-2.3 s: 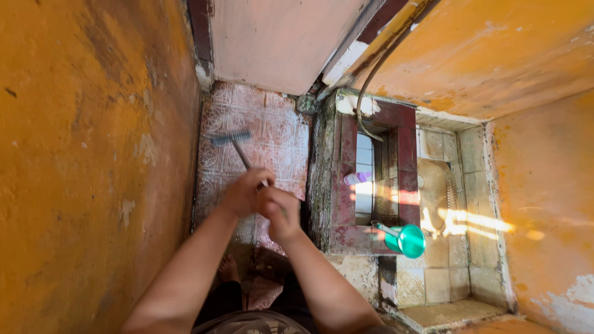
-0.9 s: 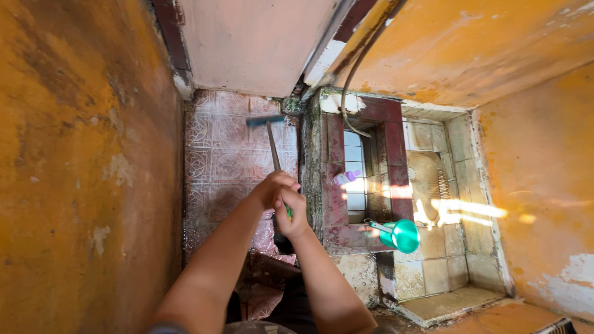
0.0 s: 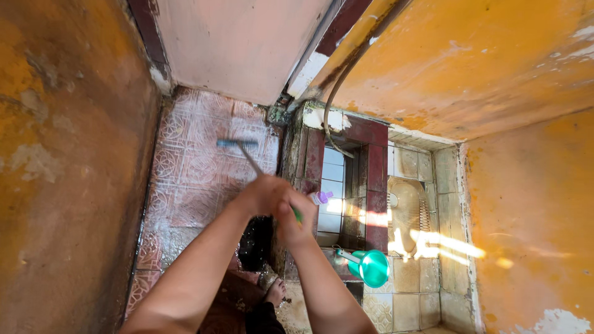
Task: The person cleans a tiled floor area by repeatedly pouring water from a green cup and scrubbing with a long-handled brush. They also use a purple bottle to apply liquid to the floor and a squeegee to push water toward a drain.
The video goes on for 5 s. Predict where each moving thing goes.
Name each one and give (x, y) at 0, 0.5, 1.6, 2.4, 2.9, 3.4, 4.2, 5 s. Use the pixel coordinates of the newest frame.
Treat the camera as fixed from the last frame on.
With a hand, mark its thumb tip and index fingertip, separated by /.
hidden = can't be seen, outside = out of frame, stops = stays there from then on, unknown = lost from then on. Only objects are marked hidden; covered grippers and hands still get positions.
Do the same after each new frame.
long-handled scrub brush with blue head: (255, 167) (256, 152) (279, 159) (280, 216) (253, 232) (221, 239) (236, 296) (203, 325)
left hand: (290, 205)/(285, 199) (284, 194)/(283, 187) (311, 199)/(299, 199) (309, 249)/(308, 245) (285, 263)/(284, 255) (274, 266)/(275, 258) (287, 250)/(283, 248) (271, 281)/(261, 283)
right hand: (285, 202)/(284, 212) (277, 192)/(276, 196) (303, 201)/(295, 212) (333, 268)/(326, 274) (279, 281)/(285, 291) (280, 294)/(281, 296) (299, 300)/(296, 295) outside

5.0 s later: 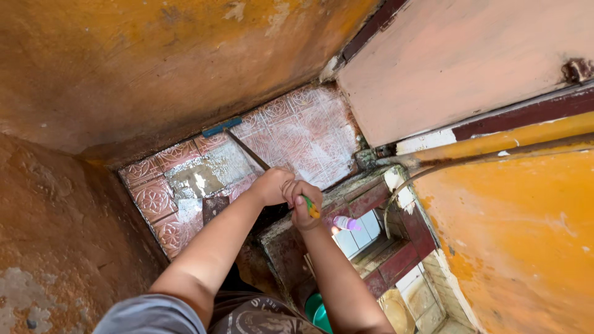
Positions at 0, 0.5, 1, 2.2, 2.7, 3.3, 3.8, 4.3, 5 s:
long-handled scrub brush with blue head: (257, 160) (247, 166) (245, 174) (254, 166) (264, 150) (251, 92) (241, 83) (278, 87) (277, 97)
left hand: (296, 200)/(289, 195) (285, 202)/(281, 199) (287, 199)/(284, 194) (285, 198)/(284, 193) (296, 187)/(292, 184) (295, 133)/(283, 137) (261, 155)/(245, 147) (278, 136)/(272, 134) (277, 155)/(268, 154)
right hand: (299, 199)/(298, 207) (278, 207)/(283, 212) (279, 209)/(284, 215) (283, 202)/(286, 209) (292, 181)/(291, 187) (299, 111)/(285, 133) (231, 125)/(229, 142) (243, 122)/(244, 133) (251, 140)/(251, 151)

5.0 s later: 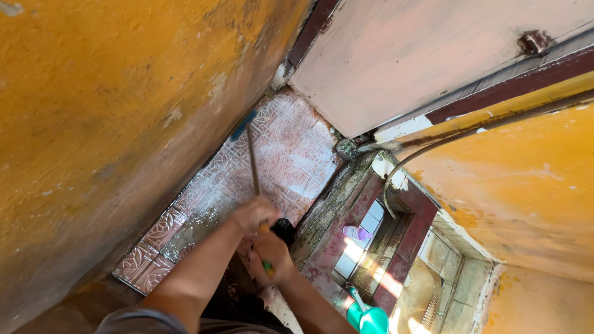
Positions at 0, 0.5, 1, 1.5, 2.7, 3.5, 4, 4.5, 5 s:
long-handled scrub brush with blue head: (254, 173) (256, 190) (267, 171) (286, 146) (284, 159) (259, 214) (277, 180) (270, 198) (260, 185)
left hand: (274, 220)/(266, 224) (304, 224)/(293, 229) (313, 193)/(304, 196) (314, 178)/(307, 182) (320, 183)/(306, 192) (314, 219)/(303, 223) (325, 196)/(324, 194) (345, 219)/(336, 214) (307, 226)/(314, 218)
right hand: (253, 253)/(258, 264) (311, 270)/(304, 273) (322, 209)/(319, 219) (314, 185)/(313, 200) (317, 201)/(316, 212) (329, 250)/(330, 263) (364, 204)/(351, 219) (411, 210)/(393, 218) (351, 233)/(333, 246)

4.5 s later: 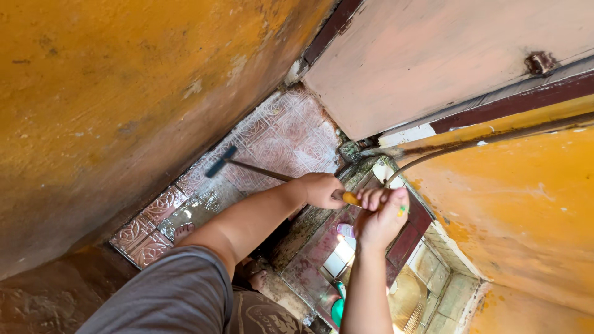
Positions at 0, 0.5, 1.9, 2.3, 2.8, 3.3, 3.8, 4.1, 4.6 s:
long-handled scrub brush with blue head: (272, 174) (264, 163) (274, 135) (285, 133) (288, 131) (299, 114) (273, 153) (304, 110) (276, 163)
left hand: (340, 205)/(332, 200) (303, 210)/(311, 203) (325, 157)/(312, 164) (338, 150)/(327, 157) (327, 159)/(328, 163) (327, 141)/(324, 144) (326, 172)/(329, 172) (332, 134)/(334, 134) (325, 181)/(325, 183)
right hand: (402, 194)/(385, 201) (345, 211)/(326, 224) (355, 157)/(340, 178) (383, 148)/(365, 170) (371, 150)/(356, 169) (344, 138)/(333, 156) (380, 159)/(368, 181) (356, 126)/(341, 144) (391, 164)/(378, 186)

